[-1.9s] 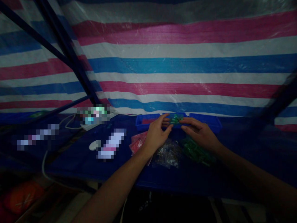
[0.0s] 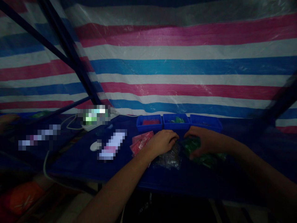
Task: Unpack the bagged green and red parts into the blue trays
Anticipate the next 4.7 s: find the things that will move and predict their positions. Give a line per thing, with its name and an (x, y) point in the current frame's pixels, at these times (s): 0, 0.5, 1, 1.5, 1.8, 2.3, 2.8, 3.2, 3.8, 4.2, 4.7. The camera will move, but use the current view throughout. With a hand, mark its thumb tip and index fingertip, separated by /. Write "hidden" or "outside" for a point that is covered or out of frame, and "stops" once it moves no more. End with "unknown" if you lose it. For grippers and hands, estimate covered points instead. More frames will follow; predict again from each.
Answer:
small green plastic bag: (192, 144) (196, 137) (187, 132) (183, 129) (182, 127) (182, 129) (178, 126) (180, 125) (183, 124) (177, 124) (176, 125)
left hand: (176, 140)/(180, 139) (178, 140)/(180, 139) (184, 139)/(182, 139) (180, 134)/(179, 136) (180, 132)/(177, 135) (179, 128)/(183, 124) (178, 130)/(177, 117) (184, 133)/(184, 125) (179, 130)/(179, 122) (182, 132)/(182, 123) (176, 129)/(175, 116)
right hand: (191, 155)/(184, 138) (193, 143)/(187, 137) (183, 132)/(184, 124) (183, 133)/(183, 125) (183, 131)/(184, 124) (185, 132)/(183, 129) (182, 133)/(182, 125) (183, 132)/(184, 126) (186, 127)/(188, 124) (183, 135)/(180, 126) (184, 131)/(180, 126)

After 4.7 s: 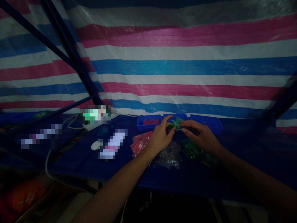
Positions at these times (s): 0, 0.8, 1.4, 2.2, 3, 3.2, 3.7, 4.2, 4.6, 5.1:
small green plastic bag: hidden hidden (189, 145) (188, 143) (189, 140) (191, 136) (182, 130) stops
left hand: (176, 129)/(175, 116) (175, 129)/(174, 114) (175, 130)/(175, 116) (175, 130)/(175, 117) (176, 131)/(176, 118) (177, 131)/(177, 119) (181, 135)/(179, 135) (180, 135)/(177, 137) (180, 137)/(178, 137) (181, 138)/(179, 137)
right hand: (184, 131)/(180, 125) (185, 137)/(184, 128) (187, 154)/(181, 142) (188, 148)/(179, 140) (192, 142)/(181, 137) (192, 138)/(181, 132) (188, 130)/(184, 120) (183, 134)/(182, 127) (183, 136)/(182, 128) (183, 137)/(181, 129)

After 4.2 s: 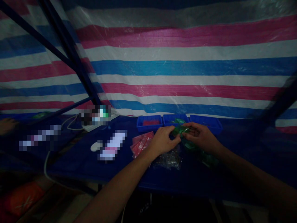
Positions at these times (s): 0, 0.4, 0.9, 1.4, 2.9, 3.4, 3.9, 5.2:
left hand: (180, 136)/(177, 137) (180, 138)/(178, 137) (182, 138)/(179, 138) (179, 128)/(183, 127) (180, 132)/(179, 124) (181, 130)/(183, 126) (179, 132)/(182, 130) (182, 133)/(183, 126)
right hand: (183, 135)/(182, 128) (183, 136)/(182, 129) (183, 137)/(181, 129) (186, 134)/(182, 130) (183, 132)/(182, 126) (182, 136)/(182, 132) (184, 130)/(185, 126) (184, 129)/(181, 128)

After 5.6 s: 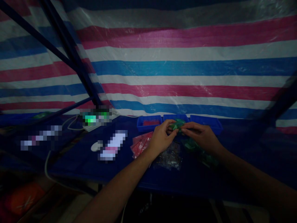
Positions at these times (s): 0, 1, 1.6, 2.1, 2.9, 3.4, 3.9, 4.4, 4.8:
small green plastic bag: (178, 126) (177, 125) (175, 125) (177, 124) (188, 108) (178, 122) stops
small clear plastic bag: hidden hidden hidden hidden hidden hidden hidden (177, 145) (178, 131)
left hand: (178, 130)/(178, 122) (177, 129)/(177, 124) (179, 129)/(180, 124) (177, 129)/(176, 120) (185, 147)/(185, 138) (180, 143)/(182, 139) (169, 131)/(177, 129) (171, 131)/(177, 129) (180, 134)/(180, 126)
right hand: (185, 131)/(183, 128) (185, 131)/(181, 130) (182, 136)/(177, 132) (184, 133)/(180, 130) (188, 127)/(190, 110) (183, 135)/(179, 127) (180, 147)/(175, 143) (181, 147)/(176, 147) (184, 135)/(181, 131)

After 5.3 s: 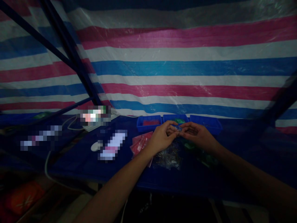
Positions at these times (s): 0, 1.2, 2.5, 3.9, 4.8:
small clear plastic bag: (178, 129) (183, 129) (183, 133) (181, 134) (199, 121)
left hand: (179, 133)/(179, 125) (183, 134)/(183, 131) (180, 134)/(179, 129) (179, 133)/(182, 131) (173, 129)/(176, 126)
right hand: (182, 134)/(181, 128) (185, 131)/(188, 128) (185, 133)/(187, 128) (183, 135)/(183, 133) (196, 121)/(195, 116)

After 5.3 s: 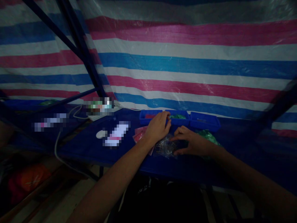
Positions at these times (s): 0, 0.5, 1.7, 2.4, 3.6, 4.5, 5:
small clear plastic bag: (171, 147) (179, 127) (179, 127) (178, 124) (179, 121) (180, 122) (179, 124)
left hand: (170, 121)/(172, 117) (178, 124)/(179, 119) (178, 129)/(179, 127) (180, 129)/(181, 120) (180, 127)/(180, 116) stops
right hand: (177, 155)/(170, 142) (182, 128)/(183, 128) (181, 129)/(180, 125) (183, 125)/(183, 123) (184, 124)/(184, 119) (184, 125)/(183, 120) (183, 126)/(182, 121)

